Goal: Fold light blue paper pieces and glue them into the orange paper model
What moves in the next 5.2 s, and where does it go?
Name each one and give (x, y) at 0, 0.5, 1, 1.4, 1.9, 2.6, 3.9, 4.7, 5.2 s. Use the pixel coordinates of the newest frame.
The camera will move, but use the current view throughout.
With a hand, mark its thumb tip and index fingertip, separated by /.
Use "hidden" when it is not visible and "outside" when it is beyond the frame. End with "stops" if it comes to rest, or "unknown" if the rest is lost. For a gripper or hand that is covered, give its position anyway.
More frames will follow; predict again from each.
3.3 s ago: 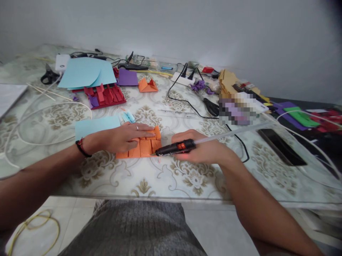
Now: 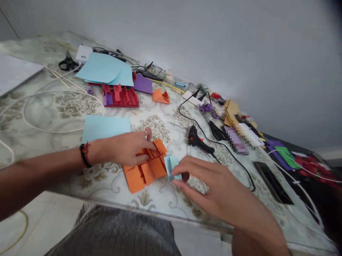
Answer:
orange paper model: (145, 166) (146, 178) (152, 177) (152, 176) (152, 176) (153, 176) (160, 180) (162, 184) (163, 181)
small folded light blue paper piece: (172, 167) (175, 159) (168, 167) (167, 167) (165, 167) (164, 167) (174, 168) (176, 171) (175, 167)
left hand: (147, 156)/(156, 154) (149, 160)/(152, 155) (146, 161)/(153, 157) (147, 162)/(155, 155) (147, 161)/(155, 156) (146, 161)/(158, 154) (161, 165)/(154, 164) (165, 163)/(156, 166) (154, 127)/(147, 135)
right hand: (175, 180)/(173, 181) (175, 159)/(176, 159) (168, 169)/(169, 170) (169, 170)/(171, 173) (166, 170)/(168, 173) (165, 168)/(165, 173) (166, 169)/(163, 166) (166, 173)/(176, 177) (165, 170)/(176, 172)

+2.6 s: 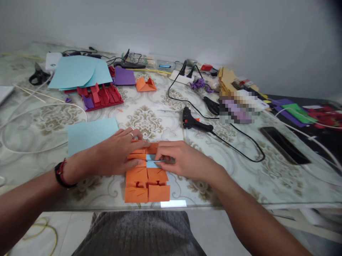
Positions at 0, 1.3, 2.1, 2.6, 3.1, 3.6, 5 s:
orange paper model: (148, 173) (154, 178) (156, 182) (157, 178) (152, 180) (152, 183) (153, 177)
small folded light blue paper piece: (153, 161) (149, 162) (150, 165) (151, 161) (148, 164) (146, 168) (149, 160)
left hand: (139, 159)/(150, 149) (149, 161)/(143, 161) (151, 158)/(145, 162) (134, 122)/(130, 132) (152, 153)/(148, 154) (149, 163)/(140, 167) (149, 152)/(130, 161)
right hand: (159, 161)/(159, 166) (154, 164)/(153, 161) (156, 168)/(167, 169) (154, 165)/(168, 163) (153, 167)/(162, 167) (153, 170)/(162, 171) (153, 159)/(159, 162)

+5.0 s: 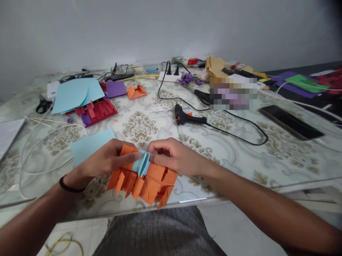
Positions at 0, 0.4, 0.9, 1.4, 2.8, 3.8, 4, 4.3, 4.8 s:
orange paper model: (143, 178) (144, 179) (148, 184) (148, 183) (147, 183) (148, 180) (147, 171) (146, 150) (144, 148)
small folded light blue paper piece: (142, 163) (145, 163) (148, 169) (148, 168) (144, 170) (147, 164) (147, 157) (150, 138) (149, 137)
left hand: (141, 156)/(126, 167) (144, 163)/(133, 173) (144, 175)/(128, 177) (143, 175)/(132, 179) (148, 161)/(138, 169) (147, 168)/(146, 156) (140, 144)/(142, 157) (131, 129)/(126, 125) (139, 139)/(131, 129)
right hand: (144, 162)/(152, 163) (148, 173)/(155, 171) (151, 180)/(163, 174) (151, 183)/(156, 176) (142, 170)/(160, 168) (143, 164)/(155, 163) (145, 155)/(157, 156) (150, 133)/(162, 142) (149, 136)/(162, 141)

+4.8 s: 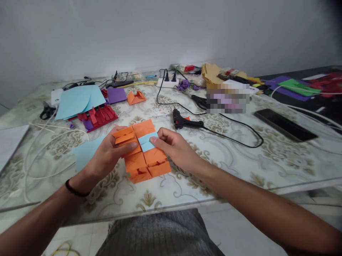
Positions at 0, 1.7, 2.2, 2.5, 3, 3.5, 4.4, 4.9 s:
orange paper model: (143, 151) (136, 156) (137, 156) (135, 156) (138, 160) (140, 159) (141, 160) (135, 155)
small folded light blue paper piece: (148, 142) (145, 151) (146, 151) (145, 151) (149, 155) (151, 154) (151, 155) (145, 151)
left hand: (139, 144)/(132, 134) (139, 153)/(127, 154) (140, 153)/(135, 150) (139, 154)/(136, 149) (141, 155)/(133, 157) (140, 157)/(128, 159) (140, 157)/(129, 159) (138, 150)/(135, 147)

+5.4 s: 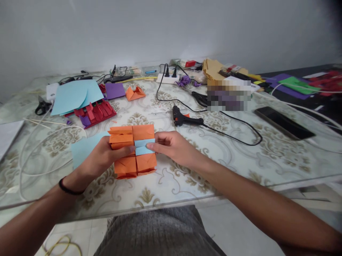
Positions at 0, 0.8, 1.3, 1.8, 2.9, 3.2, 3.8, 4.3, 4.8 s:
orange paper model: (134, 151) (134, 155) (134, 157) (142, 108) stops
small folded light blue paper piece: (144, 147) (145, 149) (145, 151) (152, 103) (148, 108) stops
light blue paper sheet: (90, 149) (90, 149) (90, 149) (92, 152) (108, 147) (132, 137) (127, 122) (138, 132) (142, 133)
left hand: (137, 148)/(135, 146) (137, 148)/(127, 154) (142, 151)/(132, 139) (111, 145)/(110, 127) (111, 119)/(106, 101) (119, 115)/(117, 104) (119, 122)/(116, 108) (126, 131)/(132, 118) (136, 138)/(136, 122)

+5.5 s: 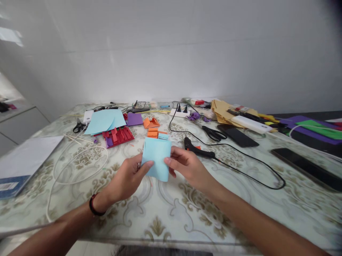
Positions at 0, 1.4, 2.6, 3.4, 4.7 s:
light blue paper sheet: (157, 159) (163, 168) (163, 173) stops
left hand: (153, 162)/(153, 171) (150, 164)/(151, 154) (153, 167)/(155, 159) stops
right hand: (163, 158)/(164, 161) (165, 166)/(169, 168) (165, 162)/(173, 168) stops

